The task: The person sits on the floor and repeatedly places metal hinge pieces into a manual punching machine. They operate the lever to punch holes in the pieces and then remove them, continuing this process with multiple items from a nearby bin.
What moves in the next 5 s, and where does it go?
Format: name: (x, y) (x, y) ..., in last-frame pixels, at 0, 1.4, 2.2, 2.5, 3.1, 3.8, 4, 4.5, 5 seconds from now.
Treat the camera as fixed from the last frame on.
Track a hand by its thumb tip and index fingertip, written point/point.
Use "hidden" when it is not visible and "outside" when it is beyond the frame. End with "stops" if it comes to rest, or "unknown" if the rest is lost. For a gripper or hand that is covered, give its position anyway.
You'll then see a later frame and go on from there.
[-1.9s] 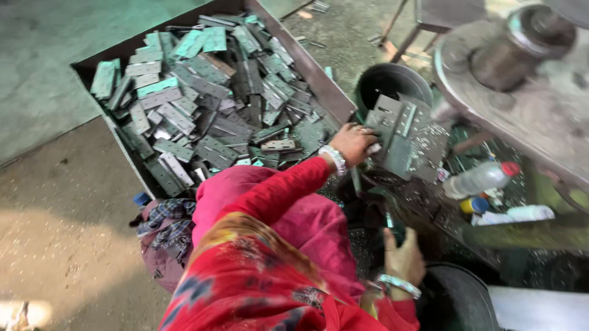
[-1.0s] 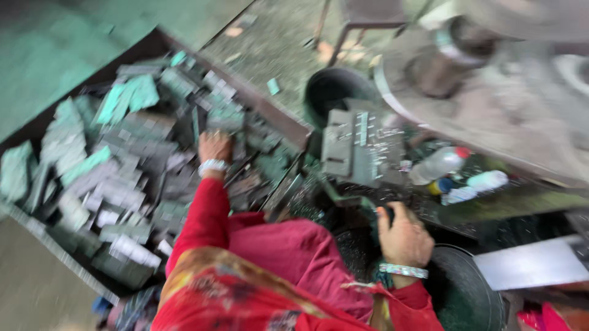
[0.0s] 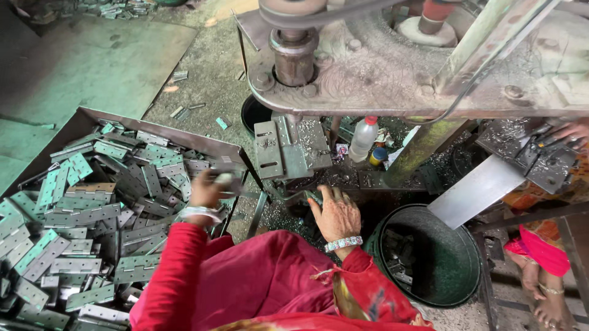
bent metal lever with dark grip: (306, 194) (302, 200) (308, 210) (309, 212) (312, 214) (315, 214) (314, 218) (307, 205) (306, 207)
steel hinge: (227, 181) (282, 164) (275, 147) (273, 142) (276, 138) (278, 126) (278, 133) (286, 162) (286, 170)
left hand: (224, 182)/(221, 172) (288, 174)/(276, 168) (288, 167)/(285, 159) (287, 165)/(286, 154) (291, 165)/(283, 161) (289, 147)/(283, 138) (289, 153)/(281, 144) (293, 169)/(287, 161) (295, 181)/(287, 167)
right hand: (310, 200)/(321, 187) (313, 197)/(324, 180) (313, 232)/(324, 208) (312, 233)/(327, 221) (314, 235)/(329, 224) (317, 232)/(333, 222) (317, 237)/(334, 225) (313, 216)/(326, 203) (311, 220)/(325, 205)

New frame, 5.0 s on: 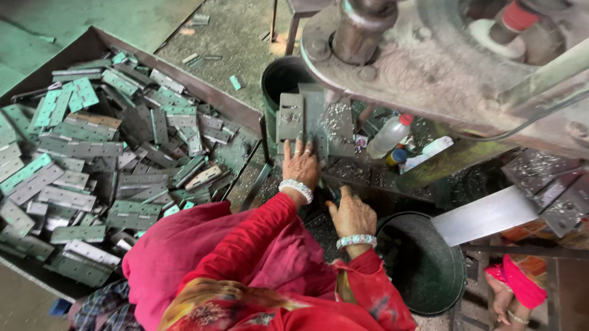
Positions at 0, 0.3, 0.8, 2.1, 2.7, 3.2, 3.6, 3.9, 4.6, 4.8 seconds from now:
bent metal lever with dark grip: (328, 189) (327, 189) (324, 200) (322, 203) (322, 200) (324, 200) (322, 199) (321, 205) (321, 206) (322, 199)
steel hinge: (312, 147) (311, 131) (307, 129) (310, 123) (311, 117) (312, 116) (310, 121) (309, 122) (310, 110) (312, 109)
left hand: (319, 160)/(313, 144) (322, 144)/(311, 131) (316, 150)/(311, 141) (320, 153)/(311, 139) (316, 151)/(309, 138) (312, 145)/(308, 131) (312, 151)/(309, 138) (311, 147)/(307, 132) (311, 136)/(310, 127) (312, 134)/(310, 126)
right hand: (328, 203)/(345, 192) (325, 209)/(341, 188) (325, 218)/(342, 206) (326, 221)/(343, 211) (323, 218)/(341, 210) (325, 219)/(341, 211) (325, 221)/(341, 213) (323, 221)/(340, 212) (323, 220)/(341, 213) (330, 221)/(338, 216)

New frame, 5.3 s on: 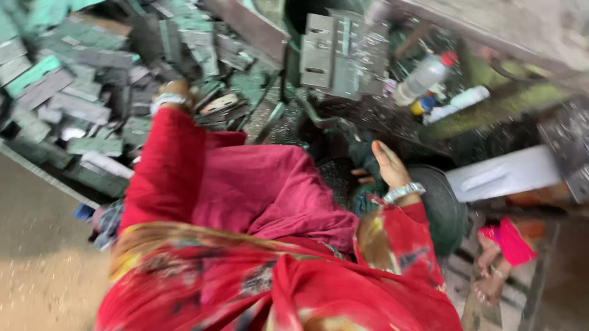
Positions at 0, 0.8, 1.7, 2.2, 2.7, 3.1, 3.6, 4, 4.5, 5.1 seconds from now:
bent metal lever with dark grip: (348, 127) (347, 123) hidden hidden (346, 131) (348, 134) (344, 145) (339, 143) (344, 145) (339, 147)
steel hinge: hidden hidden (369, 110) (369, 117) (340, 81) (340, 66) (343, 60) (338, 60) (343, 48) (340, 41)
left hand: (199, 89)/(189, 84) (211, 90)/(204, 84) (360, 118)/(350, 99) (363, 111)/(358, 101) (336, 80)/(332, 64) (341, 94)/(341, 84) (349, 86)/(339, 80) (345, 91)/(334, 84) (350, 82)/(339, 71) (339, 74)/(335, 59)
right hand: (376, 144)/(365, 143) (354, 152)/(374, 127) (359, 136)/(379, 113) (381, 131)/(380, 117) (348, 150)/(373, 128) (344, 160)/(366, 139) (340, 168)/(355, 162) (338, 165)/(355, 160) (340, 165)/(356, 158) (335, 165)/(357, 157)

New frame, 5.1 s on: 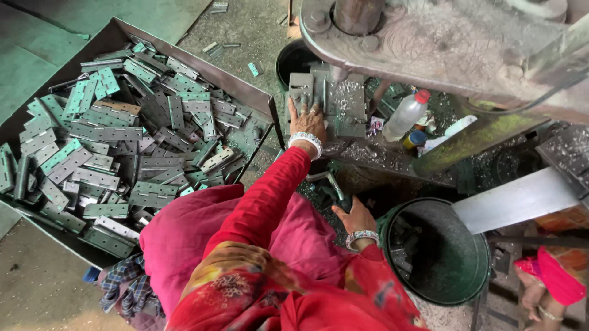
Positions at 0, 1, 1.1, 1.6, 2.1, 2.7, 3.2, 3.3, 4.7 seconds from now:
bent metal lever with dark grip: (335, 186) (335, 177) (334, 178) (336, 171) (333, 182) (335, 180) (337, 190) (336, 190) hidden
steel hinge: (320, 94) (326, 120) (338, 108) (322, 123) (317, 116) (318, 100) (322, 95) (319, 93) hidden
left hand: (324, 121)/(319, 108) (328, 128)/(327, 116) (333, 121)/(338, 108) (329, 143)/(319, 138) (322, 134)/(319, 126) (327, 120)/(319, 109) (322, 119)/(322, 110) (323, 118)/(322, 105) (348, 152)/(337, 138)
right hand: (332, 203)/(354, 193) (335, 201)/(351, 188) (335, 201)/(351, 187) (335, 193)/(351, 180) (335, 202)/(355, 192) (336, 204)/(354, 193) (337, 206)/(358, 198) (334, 209)/(355, 199) (342, 169)/(359, 149)

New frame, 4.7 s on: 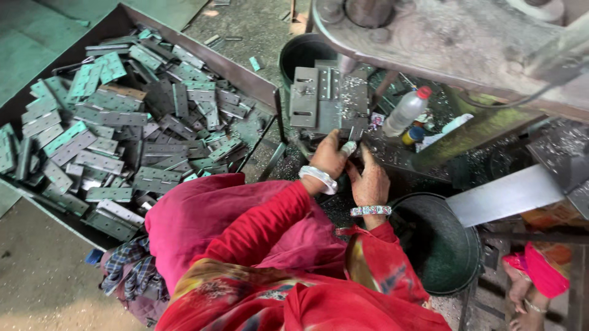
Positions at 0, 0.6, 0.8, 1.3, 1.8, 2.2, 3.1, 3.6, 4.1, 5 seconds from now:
steel hinge: (354, 141) (354, 155) (356, 156) (329, 120) (328, 103) (325, 99) (326, 90) (326, 85) (331, 119) (330, 116)
left hand: (350, 146)/(340, 131) (357, 149)/(347, 138) (352, 148)/(344, 140) (318, 119)/(316, 104) (337, 122)/(327, 116) (332, 126)/(329, 114) (331, 118)/(326, 106) (325, 113)/(325, 98) (331, 144)/(323, 127) (342, 145)/(330, 129)
right hand: (345, 161)/(362, 143) (356, 162)/(352, 154) (359, 160)/(355, 151) (342, 170)/(363, 156) (338, 193)/(356, 176) (340, 195)/(357, 184) (337, 192)/(352, 184) (336, 195)/(353, 186) (338, 185)/(355, 176) (335, 189)/(353, 173)

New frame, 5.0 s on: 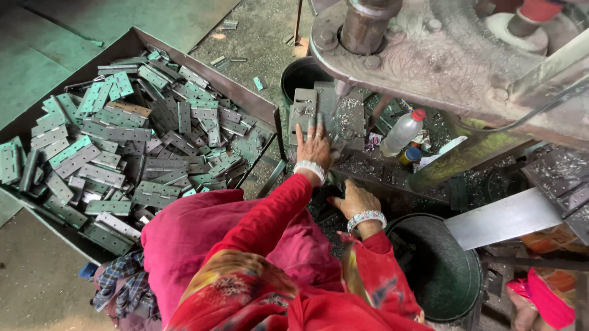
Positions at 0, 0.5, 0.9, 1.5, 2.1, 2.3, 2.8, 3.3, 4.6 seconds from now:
bent metal lever with dark grip: (335, 179) (334, 179) (332, 178) (333, 187) (330, 196) (334, 193) (341, 202) (331, 167) hidden
steel hinge: (326, 131) (326, 128) (320, 130) (318, 117) (319, 107) (321, 110) (306, 120) hidden hidden
left hand: (338, 158)/(326, 143) (330, 131)/(317, 121) (330, 149)/(321, 143) (323, 139)/(321, 129) (327, 130)/(322, 122) (327, 131)/(322, 122) (311, 142)/(309, 128) (239, 150)/(239, 152) (359, 172)/(359, 166)
right hand: (330, 201)/(349, 186) (330, 199)/(346, 187) (329, 200)/(346, 187) (333, 210)/(347, 201) (329, 214)/(347, 207) (333, 213)/(350, 208) (337, 214)/(354, 203) (340, 175)/(355, 168) (358, 183)/(375, 169)

